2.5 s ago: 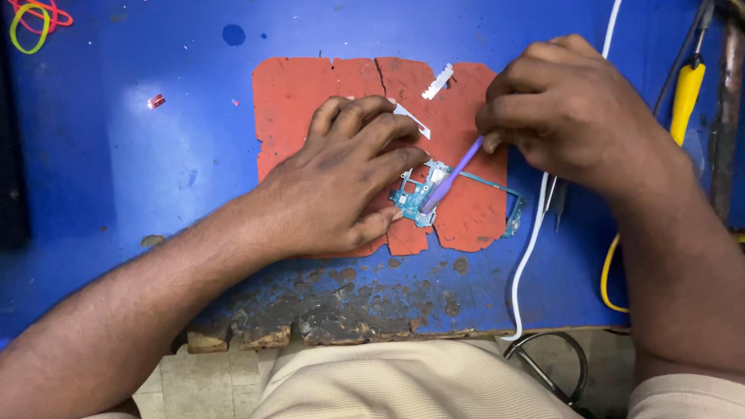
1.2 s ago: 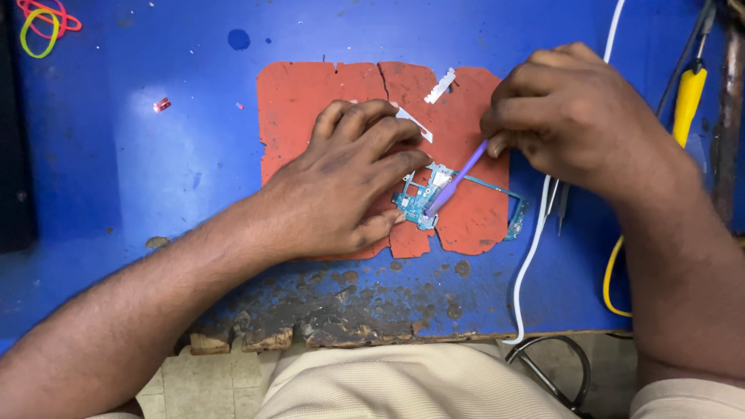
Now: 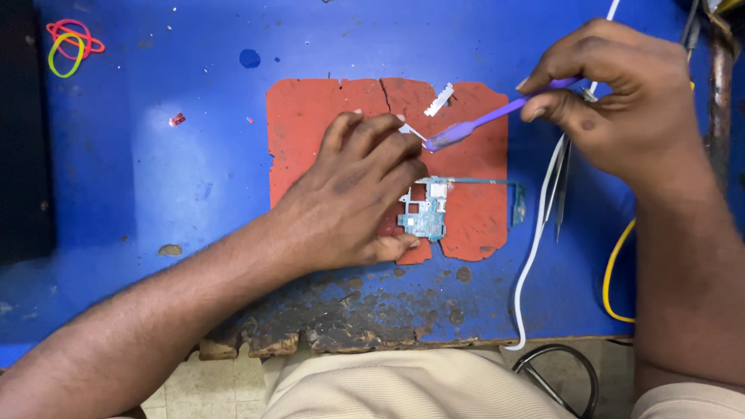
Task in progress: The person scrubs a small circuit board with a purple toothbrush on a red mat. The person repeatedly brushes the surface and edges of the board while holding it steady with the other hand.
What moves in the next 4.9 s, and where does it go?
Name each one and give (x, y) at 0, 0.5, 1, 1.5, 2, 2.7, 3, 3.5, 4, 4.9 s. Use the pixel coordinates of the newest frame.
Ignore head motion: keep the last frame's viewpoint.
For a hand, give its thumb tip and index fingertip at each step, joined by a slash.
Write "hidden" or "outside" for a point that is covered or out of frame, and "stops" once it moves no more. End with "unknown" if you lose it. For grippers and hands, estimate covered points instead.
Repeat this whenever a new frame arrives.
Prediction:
purple toothbrush: (512, 106) (493, 175) (474, 186) (489, 181) (460, 199) (475, 203) (475, 200) (484, 184) (484, 188) (471, 194)
small teal circuit board: (432, 206) (422, 191) stops
left hand: (414, 247)/(417, 171) (407, 236)/(398, 158) (404, 231)/(395, 163) (405, 232)/(395, 162) (404, 230)/(394, 166) (384, 194)/(392, 168) (388, 193)/(393, 170) (386, 186)/(392, 168) stops
right hand: (527, 105)/(548, 90) (524, 184)/(511, 167) (505, 198)/(493, 186) (504, 199)/(493, 185) (491, 211)/(468, 197) (510, 217)/(492, 205) (514, 212)/(501, 201) (504, 202)/(499, 184) (508, 203)/(501, 187) (513, 204)/(505, 196)

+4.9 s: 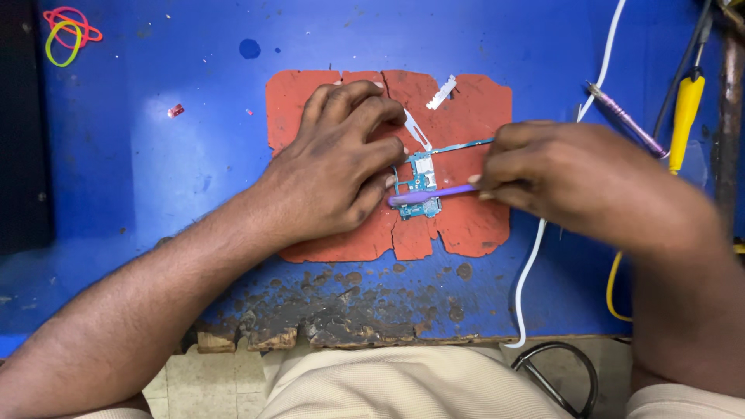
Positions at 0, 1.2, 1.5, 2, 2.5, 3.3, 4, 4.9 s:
purple toothbrush: (468, 189) (471, 199) (474, 194) (484, 190) (458, 195) (487, 184) (492, 185) (480, 186)
right hand: (509, 199)/(502, 191) (508, 211)/(495, 202) (503, 206)/(491, 193) (511, 207)/(503, 193) (493, 204)/(479, 196) (501, 206)/(493, 188) (505, 203)/(499, 185) (511, 201)/(502, 187)

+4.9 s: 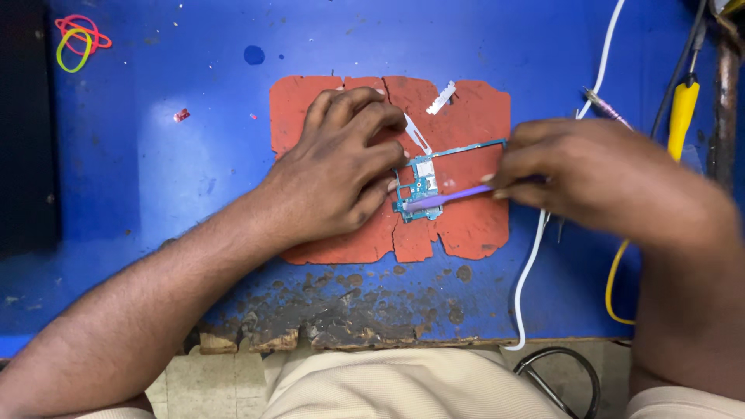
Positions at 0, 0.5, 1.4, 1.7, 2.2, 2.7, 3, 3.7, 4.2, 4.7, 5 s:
purple toothbrush: (481, 189) (462, 141) (354, 160) (353, 160) (358, 155) (366, 162) (357, 162) (333, 138) (357, 163) (352, 159) (352, 159)
small teal circuit board: (425, 187) (427, 184) (430, 184) (425, 191) (426, 193) (423, 189) (417, 192) (404, 190) stops
left hand: (384, 188)/(390, 165) (381, 134)/(409, 101) (354, 174)/(359, 170) (358, 174)/(370, 173) (346, 177)/(377, 172) (339, 186)/(379, 169) (327, 187)/(371, 168) (320, 164)/(360, 158) (336, 185)/(367, 172) (329, 186)/(363, 171) (326, 178)/(364, 166)
right hand: (511, 204)/(502, 190) (491, 151)/(484, 135) (487, 165)/(478, 148) (479, 178)/(464, 159) (506, 195)/(485, 156) (510, 215)/(479, 149) (514, 217)/(473, 152) (500, 211)/(456, 156) (495, 213)/(466, 154) (495, 205)/(461, 153) (494, 205)/(465, 156)

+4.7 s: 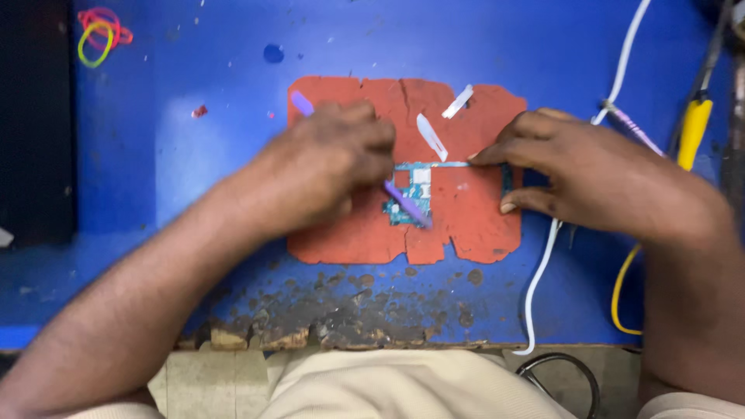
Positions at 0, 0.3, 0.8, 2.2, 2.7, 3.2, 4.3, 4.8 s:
purple toothbrush: (365, 163) (365, 163) (351, 150) (351, 155) (361, 154) (368, 161) (378, 183) (364, 157)
left hand: (342, 189)/(376, 175) (339, 181)/(377, 170) (338, 176)/(370, 167) (342, 183)/(364, 176) (356, 186)/(375, 177) (366, 181)/(382, 175) (375, 197)/(375, 195) (359, 186)/(374, 182)
right hand: (505, 211)/(473, 160) (505, 211)/(476, 163) (506, 212)/(482, 169) (508, 213)/(484, 172) (503, 215)/(480, 170) stops

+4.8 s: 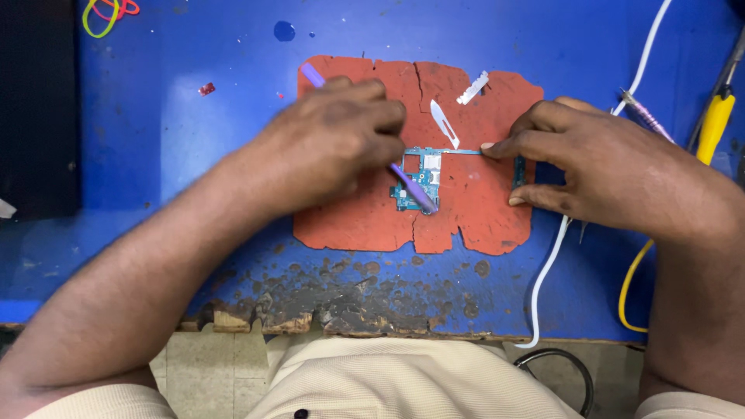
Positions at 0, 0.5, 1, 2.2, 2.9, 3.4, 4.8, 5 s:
purple toothbrush: (372, 143) (365, 138) (380, 154) (381, 161) (369, 143) (368, 161) (370, 141) (364, 130)
left hand: (366, 173)/(382, 169) (374, 165)/(392, 157) (375, 168)/(388, 165) (387, 173)/(388, 170) (362, 169)/(377, 161) (361, 173)/(390, 169) (376, 160)/(379, 156) (373, 162)/(381, 157)

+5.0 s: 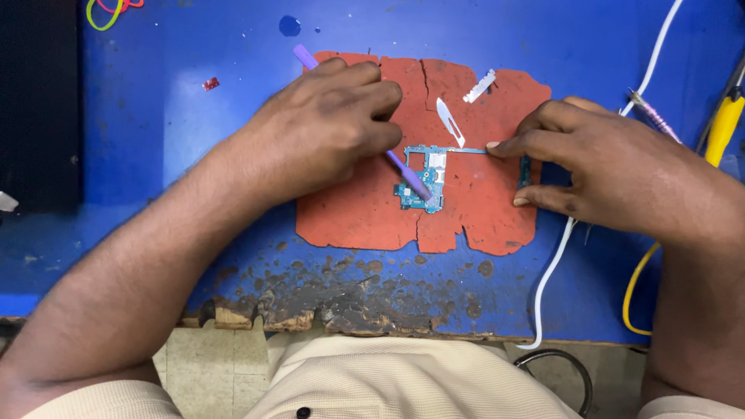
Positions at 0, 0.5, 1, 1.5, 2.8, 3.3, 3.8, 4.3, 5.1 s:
purple toothbrush: (367, 127) (385, 144) (378, 137) (365, 124) (380, 148) (379, 145) (372, 136) (386, 169) (366, 136)
left hand: (376, 159)/(383, 154) (389, 163)/(387, 160) (377, 156)/(382, 151) (381, 144)/(384, 140) (380, 175)/(393, 164) (382, 176)/(398, 165) (377, 162)/(382, 157) (382, 181)/(380, 178) (382, 164)/(383, 158)

